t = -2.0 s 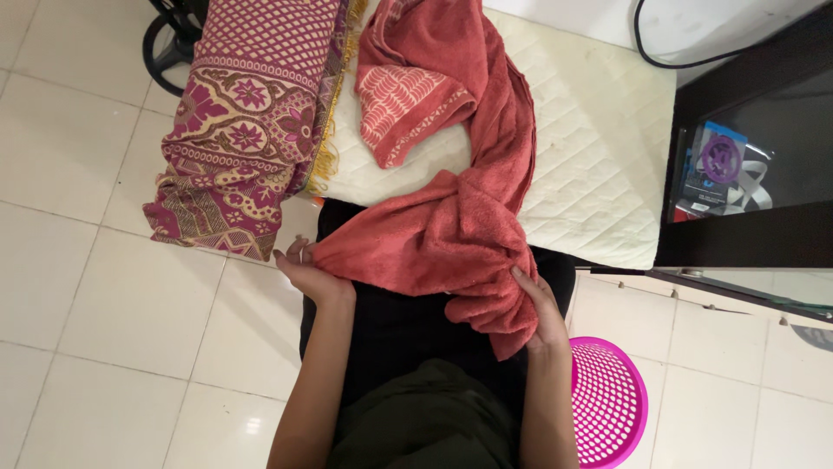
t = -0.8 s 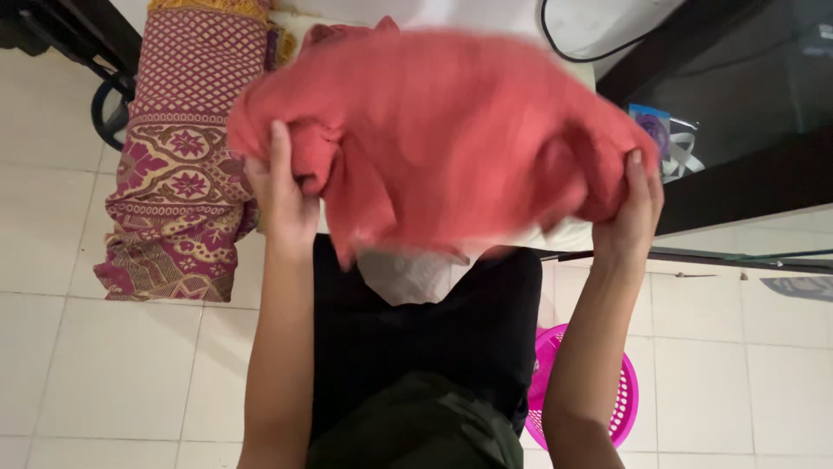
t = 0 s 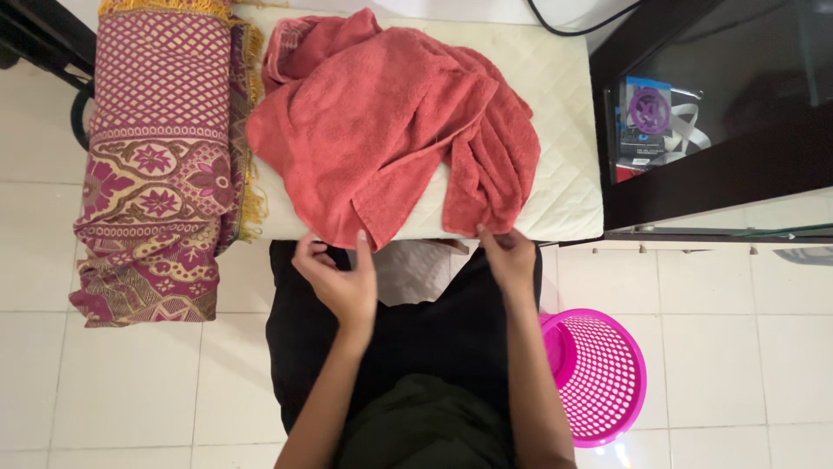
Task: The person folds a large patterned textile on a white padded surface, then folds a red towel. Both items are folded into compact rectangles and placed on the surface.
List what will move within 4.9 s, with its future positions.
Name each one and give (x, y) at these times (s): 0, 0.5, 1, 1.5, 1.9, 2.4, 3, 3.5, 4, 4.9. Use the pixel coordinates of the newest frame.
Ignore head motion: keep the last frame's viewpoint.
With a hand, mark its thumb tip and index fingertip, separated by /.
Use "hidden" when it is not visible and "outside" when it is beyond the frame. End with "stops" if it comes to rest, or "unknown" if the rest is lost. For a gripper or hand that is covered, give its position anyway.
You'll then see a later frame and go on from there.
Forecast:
red towel: (391, 124) (396, 130) (398, 120) (409, 165) (407, 159) (396, 153) (387, 147) (383, 147) (384, 146) (391, 142)
left hand: (365, 233)/(322, 230) (379, 229)/(351, 204) (286, 248)/(281, 232) (232, 257)/(226, 251) (265, 259)/(257, 265) (342, 270)/(352, 279) (407, 289)/(405, 275) (411, 281)/(398, 270) (409, 279)/(399, 267) (383, 263)/(370, 248)
right hand: (480, 228)/(485, 232) (526, 258)/(521, 255) (511, 256)/(501, 252) (628, 256)/(607, 241) (585, 259)/(580, 239) (517, 261)/(515, 254) (430, 283)/(432, 269) (419, 292)/(420, 272) (422, 290)/(423, 272) (456, 274)/(447, 260)

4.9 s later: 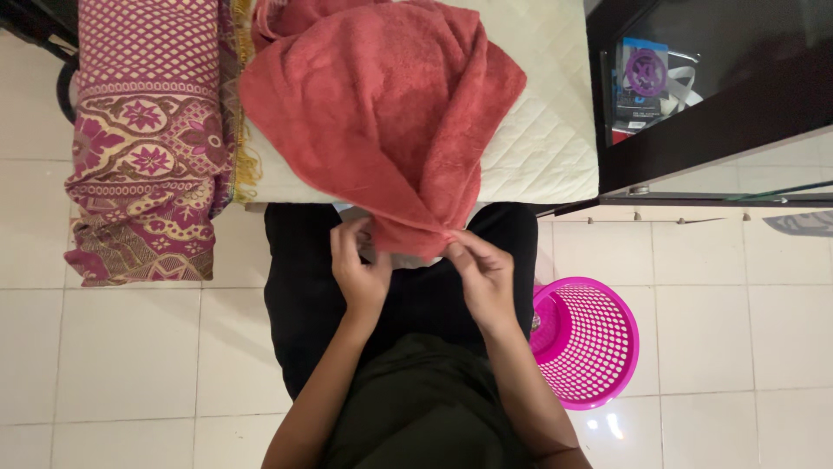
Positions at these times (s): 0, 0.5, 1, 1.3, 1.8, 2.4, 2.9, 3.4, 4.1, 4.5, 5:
red towel: (387, 111) (392, 109) (396, 115) (392, 122) (392, 123) (392, 121) (391, 99) (388, 96) (372, 89) (418, 238) (440, 364)
left hand: (382, 236)/(367, 221) (340, 223)/(351, 212) (328, 230)/(316, 229) (336, 255)/(342, 248) (330, 255)/(336, 245) (339, 242)/(329, 231) (333, 200)/(326, 191) (305, 106)/(298, 97) (337, 57)/(329, 52) (374, 202)/(385, 204) (429, 318)/(436, 325)
right hand: (455, 244)/(446, 231) (565, 216)/(550, 201) (543, 247)/(531, 241) (519, 266)/(507, 255) (534, 256)/(530, 248) (535, 257)/(536, 240) (532, 224)/(536, 212) (497, 120)/(498, 113) (440, 81)/(439, 77) (453, 214)/(430, 190) (458, 337)/(439, 322)

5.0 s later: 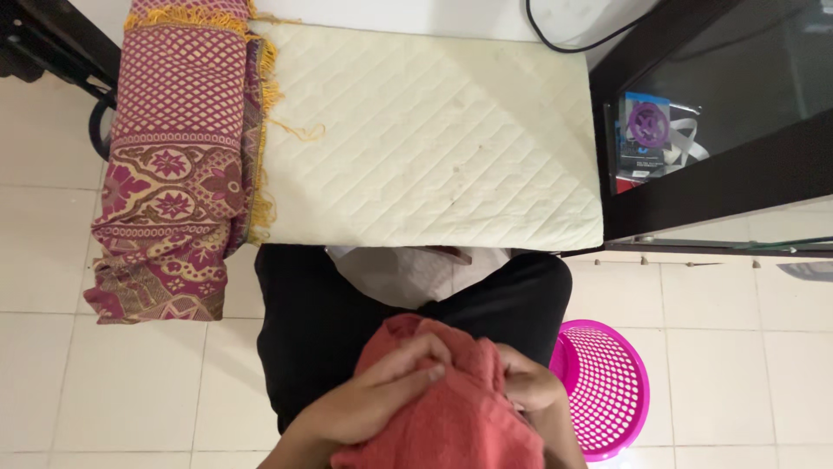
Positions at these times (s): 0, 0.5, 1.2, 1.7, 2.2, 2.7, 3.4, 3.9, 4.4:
red towel: (442, 410) (416, 264) (411, 281) (424, 279) (427, 208) (420, 170) (412, 180) stops
left hand: (434, 365)/(440, 372) (334, 221)/(328, 216) (386, 289)/(383, 287) (310, 252)/(307, 240) (303, 141)/(298, 135) (336, 73)/(332, 77) (336, 91)/(331, 94) (343, 89)/(330, 81) (402, 146)/(394, 110)
right hand: (461, 381)/(443, 365) (541, 233)/(539, 226) (471, 285)/(470, 281) (611, 288)/(613, 283) (602, 149)/(597, 145) (514, 90)/(509, 91) (493, 102)/(496, 98) (488, 101)/(493, 85) (421, 147)/(435, 109)

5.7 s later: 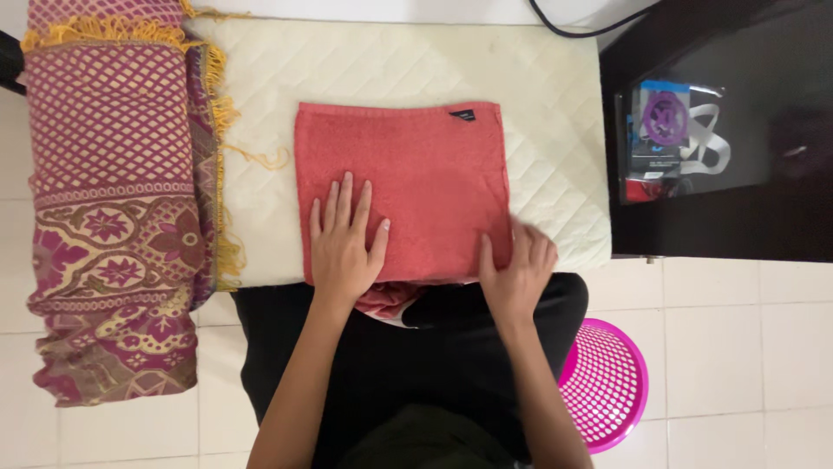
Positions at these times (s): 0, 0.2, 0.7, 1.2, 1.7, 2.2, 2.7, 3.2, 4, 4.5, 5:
red towel: (404, 198) (401, 197) (400, 202) (398, 200) (387, 197) (380, 193) (381, 194) (385, 192) (409, 201) (414, 197) (413, 194)
left hand: (386, 220)/(366, 179) (385, 219)/(364, 180) (384, 221)/(364, 182) (383, 220)/(364, 183) (429, 226)/(433, 198) (490, 234)/(497, 197) (490, 236)/(497, 199) (490, 234)/(496, 196) (377, 167)/(358, 125) (345, 133)/(341, 98) (326, 114)/(325, 106)
right hand: (482, 237)/(508, 215) (484, 253)/(508, 242) (493, 253)/(510, 255) (495, 251)/(507, 264) (497, 262)/(505, 261) (474, 284)/(480, 278) (492, 285)/(489, 286) (497, 271)/(494, 269) (403, 178)/(417, 127) (482, 127)/(481, 86) (495, 115)/(487, 104)

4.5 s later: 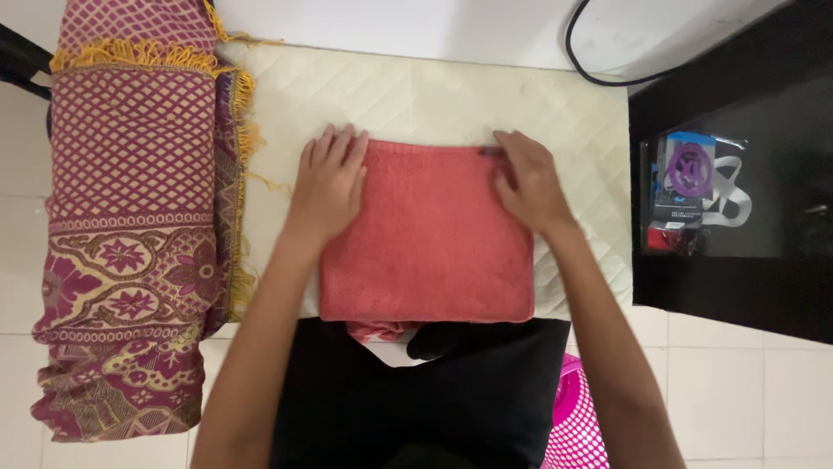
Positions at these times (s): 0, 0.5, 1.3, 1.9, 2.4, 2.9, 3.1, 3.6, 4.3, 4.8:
red towel: (427, 234) (426, 231) (426, 271) (424, 281) (423, 281) (415, 270) (415, 273) stops
left hand: (363, 167)/(361, 132) (345, 146)/(345, 140) (333, 252)/(332, 247) (336, 279)/(338, 269) (366, 245)/(368, 223) (391, 258)/(359, 195) (383, 264)/(344, 194) (314, 243)/(315, 206) (321, 213)/(326, 200) (361, 223)/(364, 190)
right hand: (499, 171)/(501, 132) (512, 159)/(505, 149) (522, 258)/(514, 244) (517, 281)/(508, 267) (481, 250)/(499, 219) (442, 244)/(469, 195) (452, 246)/(484, 197) (467, 273)/(482, 222) (484, 268)/(482, 235) (490, 243)/(493, 210)

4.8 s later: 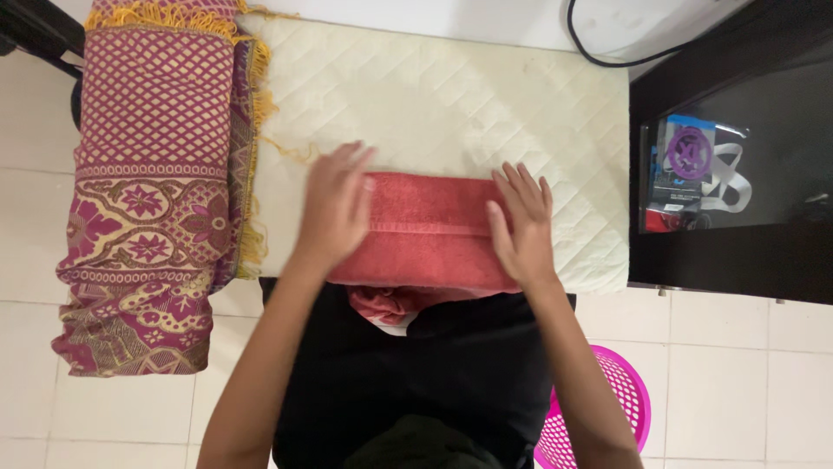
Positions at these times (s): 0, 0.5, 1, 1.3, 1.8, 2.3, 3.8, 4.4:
red towel: (424, 234) (425, 239) (429, 232) (427, 233) (428, 236) (434, 240) (460, 251) (466, 183)
left hand: (368, 183)/(372, 150) (395, 220)/(382, 167) (358, 204)/(331, 156) (349, 224)/(324, 170) (346, 235)/(329, 190) (348, 233)/(347, 204) (276, 278)/(253, 170) (351, 144)/(340, 101)
right hand: (493, 206)/(496, 174) (460, 227)/(492, 170) (513, 217)/(524, 169) (507, 237)/(518, 178) (507, 236)/(518, 195) (525, 252)/(520, 218) (674, 284)/(680, 232) (609, 166)/(609, 118)

